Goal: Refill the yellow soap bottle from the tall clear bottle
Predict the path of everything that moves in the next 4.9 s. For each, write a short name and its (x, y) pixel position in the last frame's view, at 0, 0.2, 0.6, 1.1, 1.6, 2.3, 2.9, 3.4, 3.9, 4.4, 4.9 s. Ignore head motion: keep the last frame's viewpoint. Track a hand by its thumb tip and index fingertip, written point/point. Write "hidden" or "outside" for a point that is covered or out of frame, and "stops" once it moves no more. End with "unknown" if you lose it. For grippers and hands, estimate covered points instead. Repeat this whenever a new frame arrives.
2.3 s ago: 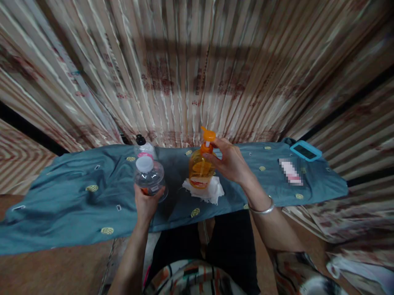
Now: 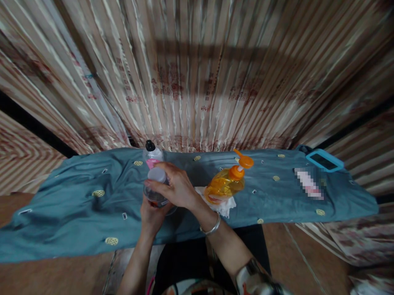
tall clear plastic bottle: (158, 194) (160, 194) (161, 198) (160, 198) (161, 197) (160, 197) (164, 194) (167, 195) stops
white bottle cap: (156, 175) (157, 174) (166, 180) (161, 179) (162, 180) (161, 179) (190, 206) (246, 210) (238, 194) hidden hidden
left hand: (173, 197)/(156, 187) (173, 197)/(156, 187) (174, 201)/(160, 190) (176, 202)/(157, 189) (176, 202)/(160, 190) (174, 201)/(158, 186) (174, 201)/(160, 192) (175, 217)/(142, 198) (214, 224)/(197, 196) (232, 193)/(213, 165) (229, 189)/(217, 172)
right hand: (143, 184)/(149, 167) (144, 184)/(148, 169) (147, 186)/(158, 170) (145, 191)/(151, 166) (150, 194)/(160, 167) (151, 189)/(154, 171) (191, 212)/(184, 198) (250, 202)/(243, 204) (243, 191)/(241, 186) (226, 176)/(229, 164) (224, 172)/(222, 164)

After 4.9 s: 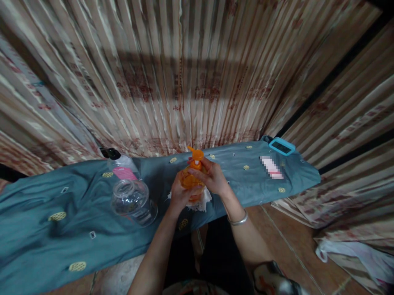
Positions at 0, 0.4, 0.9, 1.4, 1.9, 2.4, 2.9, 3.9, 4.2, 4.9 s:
orange pump with tube: (196, 159) (198, 161) (199, 160) (199, 160) (199, 160) (199, 160) (199, 160) (198, 160) (204, 152) (208, 139)
right hand: (189, 170)/(188, 163) (188, 174)/(195, 160) (189, 173)/(199, 157) (189, 172)/(199, 158) (190, 170)/(198, 160) (191, 170)/(199, 160) (192, 171)/(199, 162) (193, 171)/(196, 160) (197, 165)/(197, 160) (200, 157)/(202, 145)

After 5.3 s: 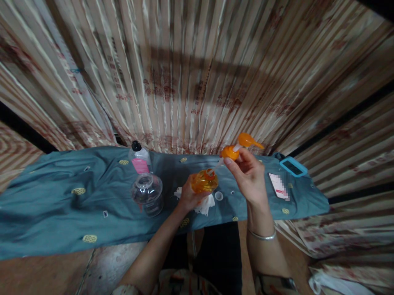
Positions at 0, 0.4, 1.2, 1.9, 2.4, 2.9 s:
orange pump with tube: (237, 147) (238, 149) (347, 162) (220, 168) (230, 176) (231, 178)
right hand: (223, 162)/(226, 154) (225, 161)/(228, 153) (315, 165)/(320, 162) (223, 169)/(218, 162) (228, 179)/(224, 175) (236, 177)/(228, 171)

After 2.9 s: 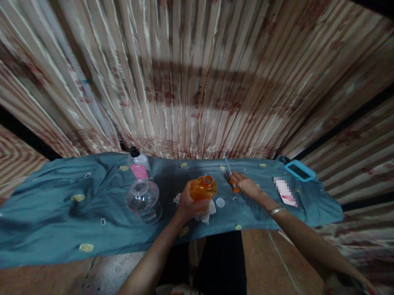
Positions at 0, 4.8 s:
tall clear plastic bottle: (144, 202) (237, 232)
right hand: (239, 182)/(230, 176) (257, 268)/(244, 253)

